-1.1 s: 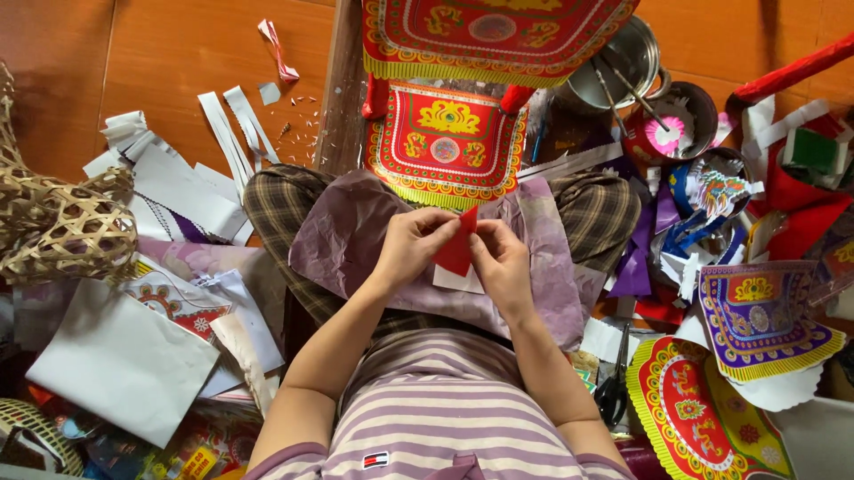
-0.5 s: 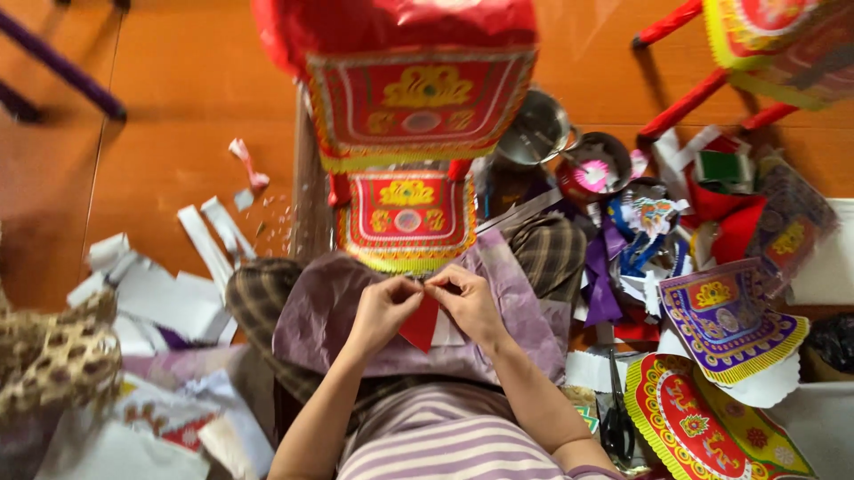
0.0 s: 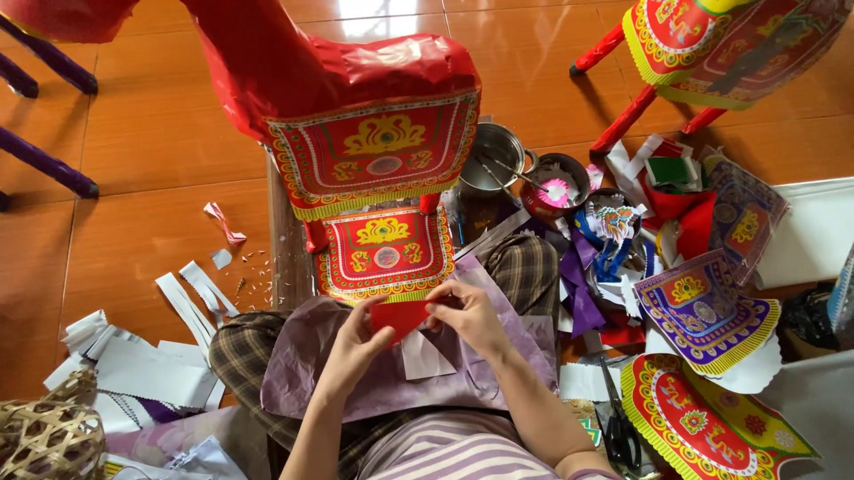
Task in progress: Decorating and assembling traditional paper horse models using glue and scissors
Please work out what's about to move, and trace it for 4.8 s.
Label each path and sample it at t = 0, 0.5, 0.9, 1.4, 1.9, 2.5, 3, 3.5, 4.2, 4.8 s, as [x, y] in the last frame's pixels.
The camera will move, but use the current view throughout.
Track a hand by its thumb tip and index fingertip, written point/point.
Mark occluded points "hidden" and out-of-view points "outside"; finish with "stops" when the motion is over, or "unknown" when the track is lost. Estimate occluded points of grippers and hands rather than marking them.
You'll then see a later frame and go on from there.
red paper piece: [399, 317] [402, 349] [415, 342] [423, 340] [428, 330] [422, 322] [422, 339] [417, 347] [432, 318] [393, 259]
left hand: [393, 334]/[388, 296] [383, 378]/[396, 361] [417, 348]/[419, 361] [432, 340]/[435, 352] [434, 339]/[435, 353] [420, 328]/[424, 345] [418, 328]/[421, 319] [412, 331]/[412, 332] [407, 334]/[410, 330] [377, 266]/[379, 265]
right hand: [428, 312]/[426, 302] [441, 332]/[431, 329] [429, 332]/[408, 314] [427, 318]/[429, 316] [433, 317]/[439, 320] [467, 281]/[472, 289] [424, 319]/[421, 319] [417, 322]/[419, 324] [452, 286]/[453, 293] [436, 332]/[434, 317]

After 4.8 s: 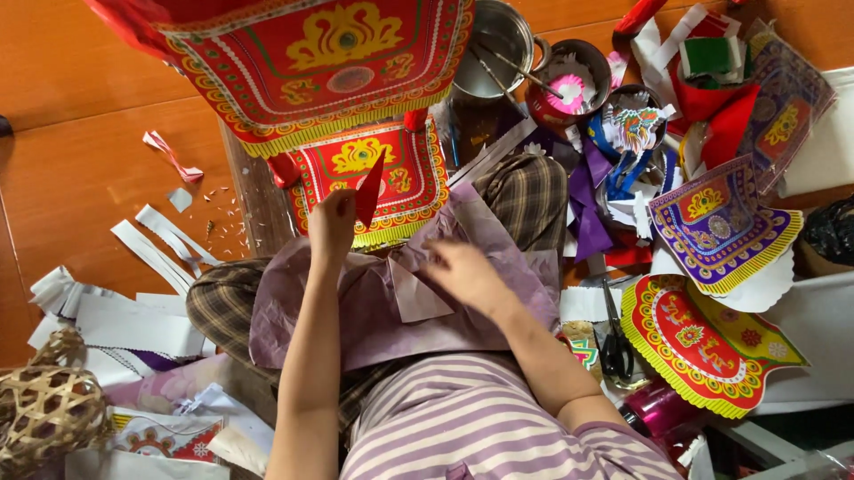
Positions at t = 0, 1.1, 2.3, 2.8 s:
red paper piece with white back: [418, 293] [416, 271] [426, 265] [416, 330]
left hand: [352, 198]/[355, 195] [387, 258]/[389, 245] [414, 239]/[417, 236] [415, 279]/[427, 249]
right hand: [424, 269]/[421, 252] [427, 283]/[412, 246] [422, 251]/[444, 267] [427, 281]/[424, 277]

